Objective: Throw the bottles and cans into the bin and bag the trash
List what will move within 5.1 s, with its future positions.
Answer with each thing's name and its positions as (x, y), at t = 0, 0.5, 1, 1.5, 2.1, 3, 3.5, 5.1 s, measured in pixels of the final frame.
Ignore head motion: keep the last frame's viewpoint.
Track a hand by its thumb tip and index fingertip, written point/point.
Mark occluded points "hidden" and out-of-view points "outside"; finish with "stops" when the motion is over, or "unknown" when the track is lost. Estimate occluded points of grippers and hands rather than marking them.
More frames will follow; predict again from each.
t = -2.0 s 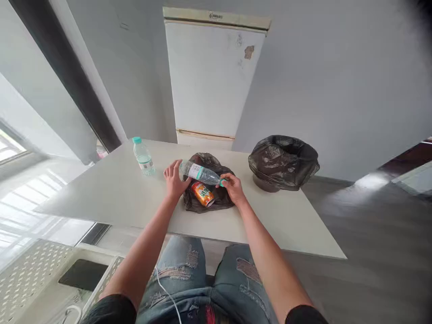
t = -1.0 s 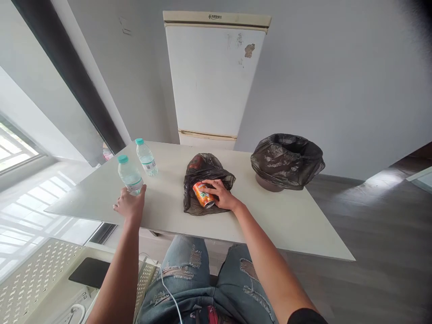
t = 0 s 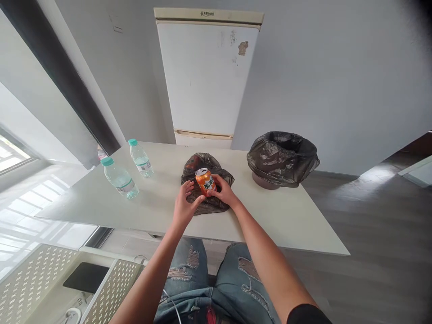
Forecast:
orange soda can: (206, 183) (179, 164) (172, 170) (171, 169) (165, 168) (170, 168) stops
loose black plastic bag: (206, 186) (205, 184) (203, 185) (203, 185) (208, 184) (210, 184) (211, 181) (216, 188)
left hand: (202, 195)/(192, 181) (177, 165)/(176, 159) (171, 167)/(171, 163) (169, 168)/(168, 163) (170, 167)/(160, 160) (192, 173)/(194, 169) (197, 175)/(201, 174) (199, 175)/(205, 171)
right hand: (206, 192)/(207, 177) (213, 178)/(211, 184) (211, 181)/(211, 189) (210, 182)/(211, 191) (223, 180)/(223, 186) (219, 178)/(217, 182) (214, 182)/(209, 181) (215, 179)/(220, 171)

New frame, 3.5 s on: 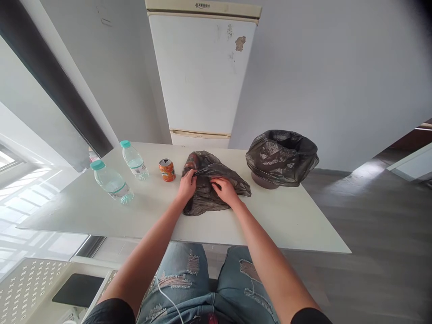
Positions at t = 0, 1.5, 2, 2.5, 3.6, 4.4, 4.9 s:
orange soda can: hidden hidden (225, 188) (219, 193) (154, 191) stops
loose black plastic bag: (211, 183) (215, 190) (210, 192) (211, 193) (210, 197) (191, 263) (191, 280)
left hand: (195, 177)/(199, 176) (197, 177)/(203, 172) (196, 176)/(199, 169) (223, 199)/(214, 191) (163, 198)/(146, 190) (175, 201)/(177, 199) (172, 198)/(170, 197)
right hand: (213, 184)/(208, 182) (214, 181)/(219, 172) (227, 173)/(218, 177) (218, 180)/(215, 178) (216, 181)/(213, 188) (218, 252)/(211, 252) (239, 221)/(235, 221)

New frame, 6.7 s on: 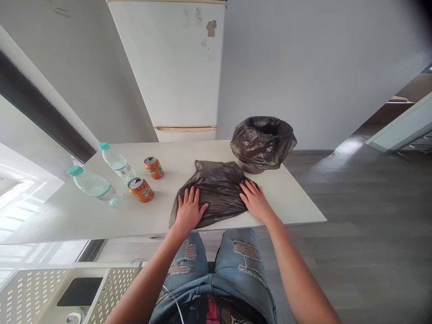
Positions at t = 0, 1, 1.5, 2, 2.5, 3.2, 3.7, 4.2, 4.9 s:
loose black plastic bag: (215, 192) (202, 193) stops
left hand: (206, 203)/(199, 189) (202, 164)/(204, 157) (185, 162)/(186, 155) (182, 163)/(185, 158) (204, 172)/(204, 164) (205, 176)/(203, 167) (204, 176)/(203, 166) (201, 170)/(200, 160) (199, 187)/(197, 175)
right hand: (242, 193)/(239, 183) (231, 160)/(229, 158) (232, 159)/(228, 158) (232, 158)/(228, 159) (211, 171)/(205, 167) unknown

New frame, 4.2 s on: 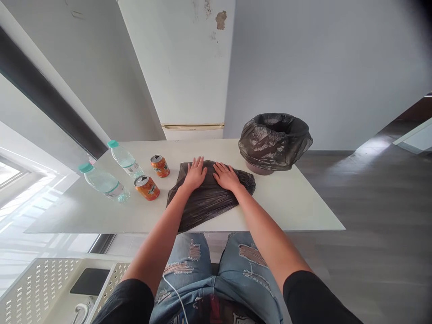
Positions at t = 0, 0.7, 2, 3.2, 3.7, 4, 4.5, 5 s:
loose black plastic bag: (208, 193) (208, 193) (205, 191) (208, 193) (202, 197) (204, 196) (201, 196) (204, 203)
left hand: (206, 169)/(205, 158) (205, 186)/(202, 173) (178, 193)/(180, 182) (183, 199)/(188, 191) (182, 198)/(187, 190) (181, 198)/(187, 191) (177, 196)/(182, 192) (174, 235)/(185, 225)
right hand: (214, 173)/(213, 164) (214, 173)/(214, 164) (254, 187)/(259, 189) (237, 172)/(239, 163) (204, 176)/(204, 169) (200, 184)/(205, 172) (210, 173)/(211, 163) (220, 237)/(211, 220)

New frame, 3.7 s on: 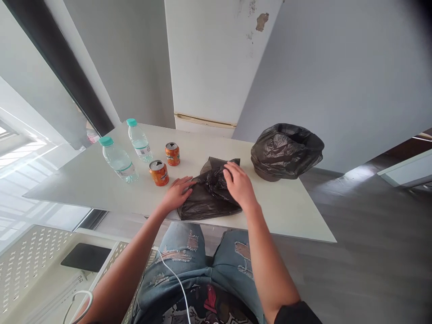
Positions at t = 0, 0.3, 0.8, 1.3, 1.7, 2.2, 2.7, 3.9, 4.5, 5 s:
loose black plastic bag: (212, 192) (211, 192) (212, 191) (214, 198) (214, 198) (216, 182) (217, 179) (213, 180) (217, 179) (212, 180)
left hand: (191, 189)/(196, 183) (190, 189)/(196, 183) (189, 186)/(193, 183) (180, 223)/(192, 215) (182, 216)/(191, 213) (201, 166)/(198, 169) (221, 180)/(219, 167) (219, 184)/(214, 171) (219, 177)/(221, 168) (227, 185)/(224, 173)
right hand: (221, 171)/(219, 165) (210, 179)/(214, 168) (225, 169)/(226, 161) (225, 232)/(219, 214) (234, 224)/(223, 221) (234, 177)/(232, 178) (230, 166)/(231, 162) (222, 179)/(220, 170) (239, 168)/(232, 161) (227, 175)/(225, 167)

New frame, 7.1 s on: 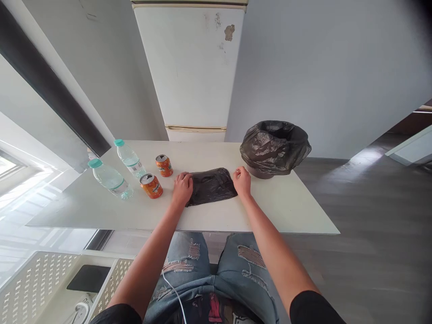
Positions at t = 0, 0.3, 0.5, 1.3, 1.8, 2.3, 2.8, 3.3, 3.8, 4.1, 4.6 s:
loose black plastic bag: (210, 186) (209, 186) (207, 188) (205, 188) (240, 173) (219, 206) (224, 210) (226, 194) (225, 196) stops
left hand: (190, 178)/(193, 176) (193, 182)/(197, 180) (190, 179)/(193, 176) (186, 178)/(192, 178) (186, 178)/(191, 178) (187, 212)/(200, 200) (195, 215)/(208, 212) (216, 193)/(212, 187) (214, 190)/(217, 180) (222, 199)/(228, 188) (223, 198)/(225, 185)
right hand: (236, 172)/(234, 170) (227, 176)/(228, 174) (224, 179)/(224, 173) (222, 194)/(227, 193) (253, 168)/(258, 177) (223, 236)/(217, 240) (244, 230)/(231, 225) (239, 195)/(240, 198) (237, 191)/(238, 184) (222, 199)/(221, 187) (228, 197)/(227, 186)

